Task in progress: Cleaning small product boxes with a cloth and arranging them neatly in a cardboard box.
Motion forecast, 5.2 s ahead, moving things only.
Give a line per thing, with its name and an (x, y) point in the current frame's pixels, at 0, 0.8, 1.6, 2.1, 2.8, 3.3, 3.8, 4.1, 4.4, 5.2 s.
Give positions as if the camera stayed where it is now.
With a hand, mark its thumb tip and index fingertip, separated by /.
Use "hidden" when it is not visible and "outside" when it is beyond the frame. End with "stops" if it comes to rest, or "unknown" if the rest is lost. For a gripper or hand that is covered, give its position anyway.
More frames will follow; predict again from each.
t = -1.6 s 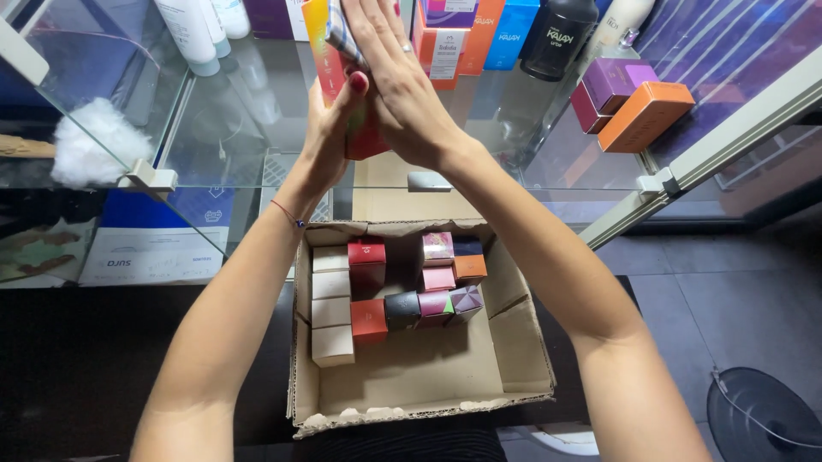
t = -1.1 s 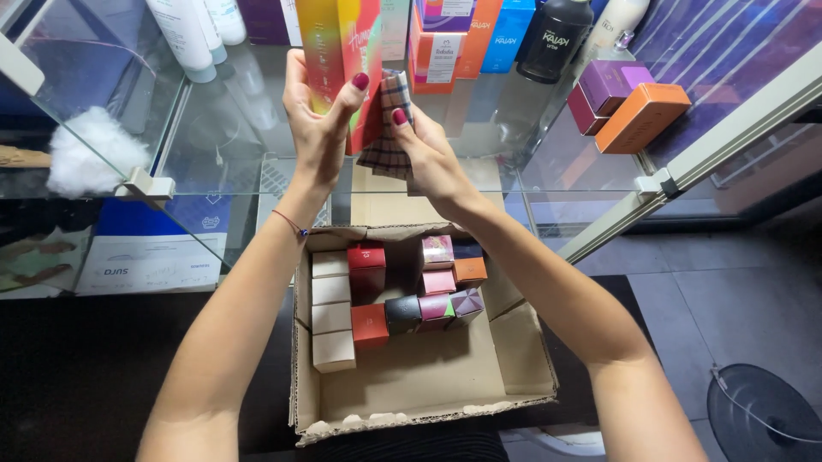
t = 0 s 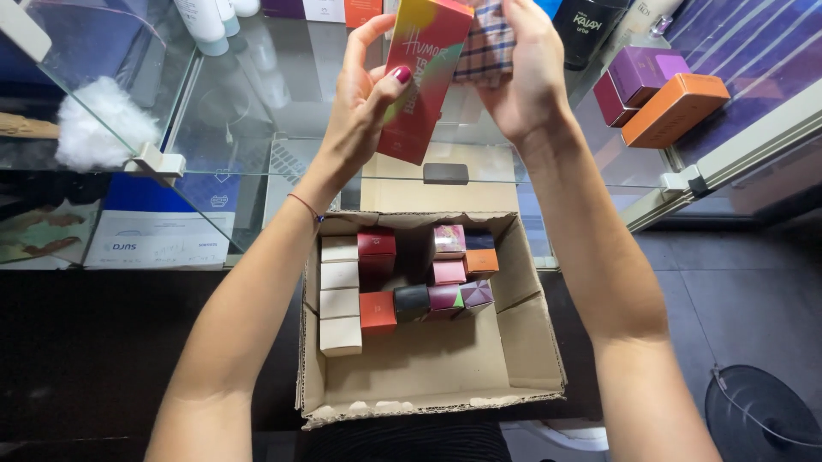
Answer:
red and yellow Humor perfume box: (421, 74) (401, 49) (322, 13) (329, 12) (323, 10) (324, 13) hidden hidden hidden hidden
checkered cloth: (485, 46) (444, 111) (461, 107) (460, 108) (460, 109) (479, 81) (441, 107) (440, 110) (444, 107) (528, 99)
red carton with white print: (376, 250) (376, 250) (376, 250) (376, 250) (376, 250) (376, 250) (376, 250) (376, 250) (383, 254) (399, 74)
left hand: (402, 74)/(395, 25) (393, 50)/outside (316, 17)/outside (345, 33)/outside (340, 30)/outside (349, 31)/(296, 13) unknown
right hand: outside/(484, 4) (445, 94)/(444, 91) (469, 89)/(458, 77) (466, 89)/(458, 74) (466, 91)/(457, 77) (494, 76)/(484, 57) (436, 106)/(440, 98) (444, 95)/(448, 102) (435, 114)/(439, 99) (443, 109)/(445, 69)

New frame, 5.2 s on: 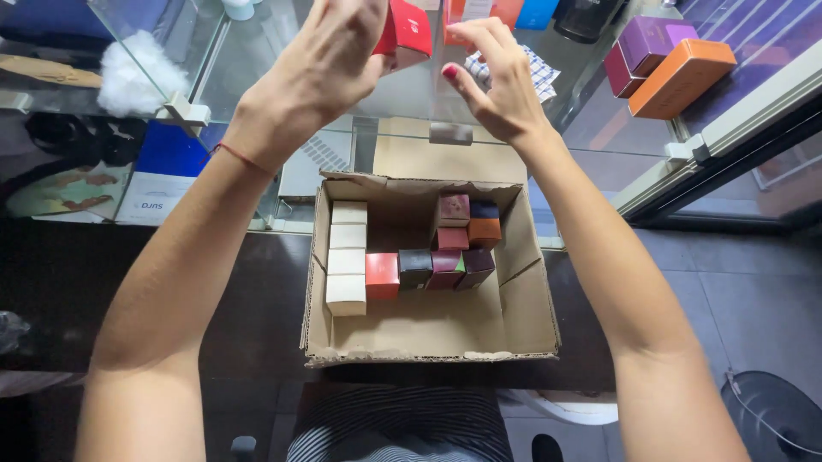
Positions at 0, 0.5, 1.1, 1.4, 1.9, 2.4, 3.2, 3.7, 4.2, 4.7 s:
checkered cloth: (529, 74) (529, 74) (529, 74) (529, 74) (529, 74) (529, 74) (529, 74) (529, 74) (503, 74) (529, 11)
red carton with white print: (403, 32) (396, 46) (390, 42) (391, 42) (379, 31) (374, 29) outside (318, 25) stops
clear bottle with pink cap: hidden hidden hidden hidden hidden hidden (456, 12) (470, 39) (461, 42) (438, 30)
left hand: (378, 51)/(388, 28) (441, 89)/(452, 10) (454, 68)/(439, 19) (450, 77)/(434, 14) (437, 45)/(436, 22) (434, 29)/(444, 4) outside (385, 49)/(379, 10) (444, 59)/(440, 5) outside/(462, 30)
right hand: (445, 68)/(449, 31) (444, 56)/(453, 16) (438, 60)/(439, 22) (445, 48)/(437, 12) (484, 43)/(445, 24) (436, 52)/(444, 49) (453, 43)/(477, 19) (468, 32)/(480, 1) (492, 48)/(482, 35) (533, 48)/(523, 19)

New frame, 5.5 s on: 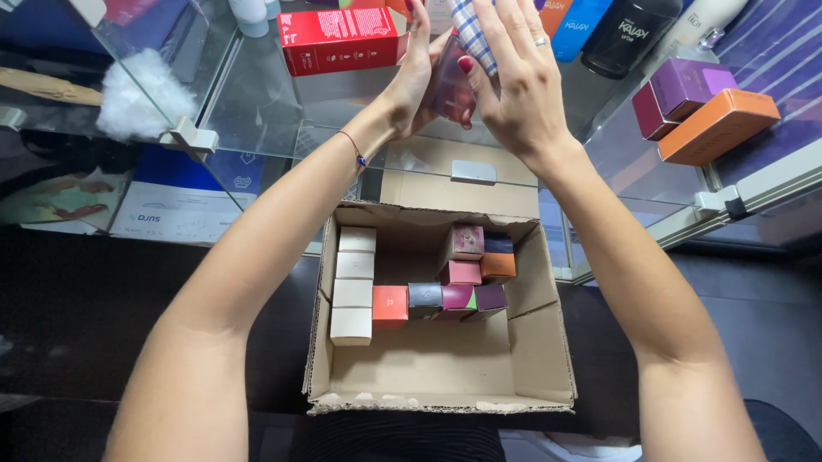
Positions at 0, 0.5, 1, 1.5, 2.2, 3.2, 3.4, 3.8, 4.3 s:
checkered cloth: (473, 32) (460, 54) (468, 58) (447, 76) (481, 49) (511, 47) (559, 37) (478, 48) (490, 84)
clear bottle with pink cap: (455, 71) (447, 87) (451, 89) (453, 87) (456, 85) (454, 57) (462, 41) (454, 53) (466, 38)
left hand: (412, 7)/(493, 33) (426, 8)/(496, 49) (447, 21)/(473, 42) (445, 21)/(465, 31) (435, 19)/(486, 27) (473, 37)/(468, 24) (479, 56)/(466, 21) (489, 66)/(469, 24) (481, 54)/(460, 13)
right hand: (467, 55)/outside (472, 99)/(451, 66) (483, 100)/(462, 63) (465, 127)/(436, 95) (471, 77)/(488, 18) (533, 85)/(510, 73) (568, 64)/(562, 24) (516, 88)/(488, 41) (469, 86)/(519, 13)

